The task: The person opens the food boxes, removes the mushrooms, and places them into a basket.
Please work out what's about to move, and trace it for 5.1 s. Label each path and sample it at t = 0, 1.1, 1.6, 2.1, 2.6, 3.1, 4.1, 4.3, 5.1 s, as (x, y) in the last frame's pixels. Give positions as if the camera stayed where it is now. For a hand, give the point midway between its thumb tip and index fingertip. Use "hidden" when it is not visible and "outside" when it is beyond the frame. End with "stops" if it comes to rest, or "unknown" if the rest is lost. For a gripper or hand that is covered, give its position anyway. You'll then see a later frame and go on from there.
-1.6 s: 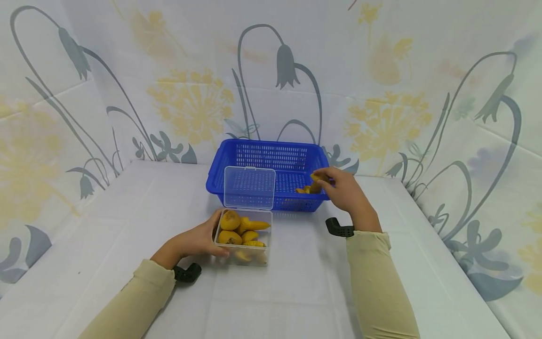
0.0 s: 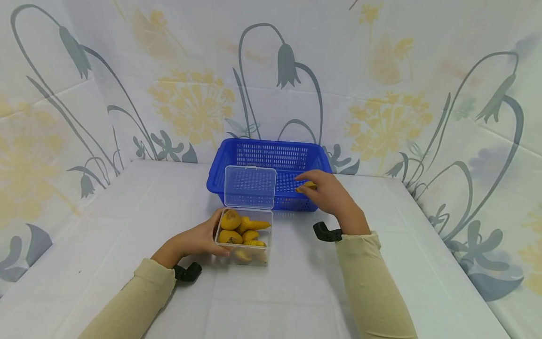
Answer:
right hand: (299, 185) (276, 196) (263, 205) (250, 209) (240, 211) (234, 216) (232, 224) (232, 224) (236, 221)

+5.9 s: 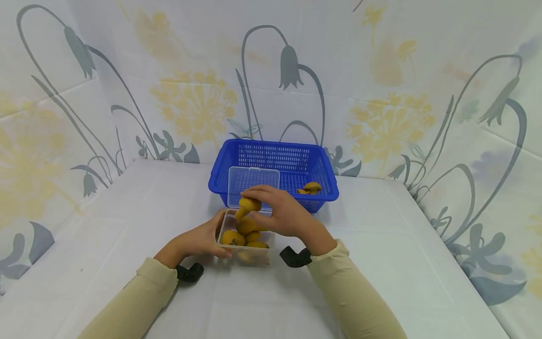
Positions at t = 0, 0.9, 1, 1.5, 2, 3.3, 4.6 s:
yellow mushroom: (246, 207) (266, 184) (270, 180) (284, 171) (286, 169) (284, 181) (281, 184)
right hand: (250, 206) (274, 180) (278, 177) (293, 167) (296, 164) (287, 177) (280, 187)

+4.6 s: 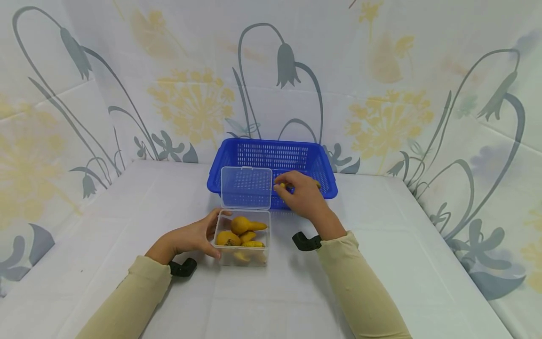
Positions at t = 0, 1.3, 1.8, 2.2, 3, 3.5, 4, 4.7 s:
right hand: (278, 186) (250, 207) (244, 215) (241, 220) (237, 229) (240, 230) (241, 226) (248, 223)

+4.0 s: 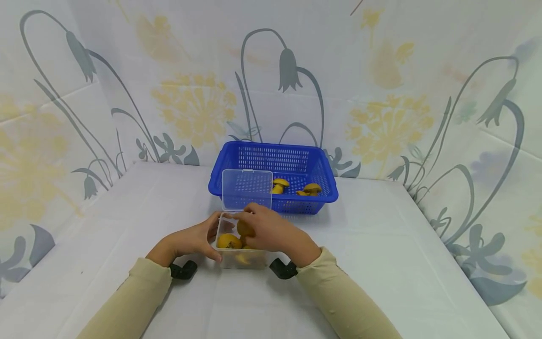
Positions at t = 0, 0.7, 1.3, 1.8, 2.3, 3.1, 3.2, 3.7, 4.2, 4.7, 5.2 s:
yellow mushroom: (246, 228) (251, 223) (256, 223) (260, 209) (269, 194) (284, 180) (284, 179) (287, 178) (285, 183) (286, 186) (286, 189)
right hand: (242, 229) (249, 225) (253, 221) (261, 206) (273, 189) (293, 171) (295, 170) (296, 171) (292, 177) (288, 183) (286, 185)

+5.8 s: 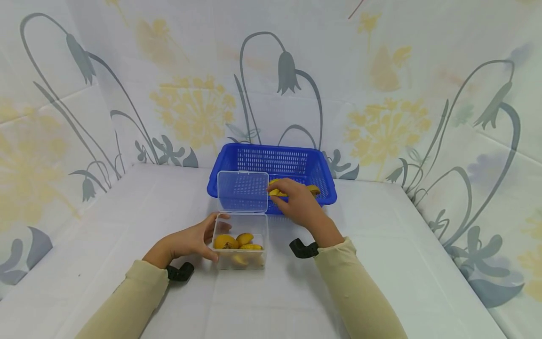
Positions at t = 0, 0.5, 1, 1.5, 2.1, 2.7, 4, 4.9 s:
yellow mushroom: (225, 243) (225, 243) (225, 243) (225, 243) (225, 243) (223, 242) (232, 234) (243, 217)
right hand: (272, 194) (264, 199) (253, 210) (239, 224) (229, 234) (225, 240) (228, 239) (247, 213)

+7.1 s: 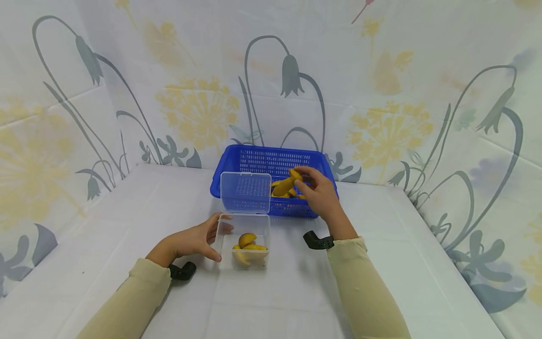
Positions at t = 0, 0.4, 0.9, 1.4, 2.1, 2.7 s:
right hand: (296, 175) (295, 177) (292, 183) (290, 185) (279, 190) (269, 199)

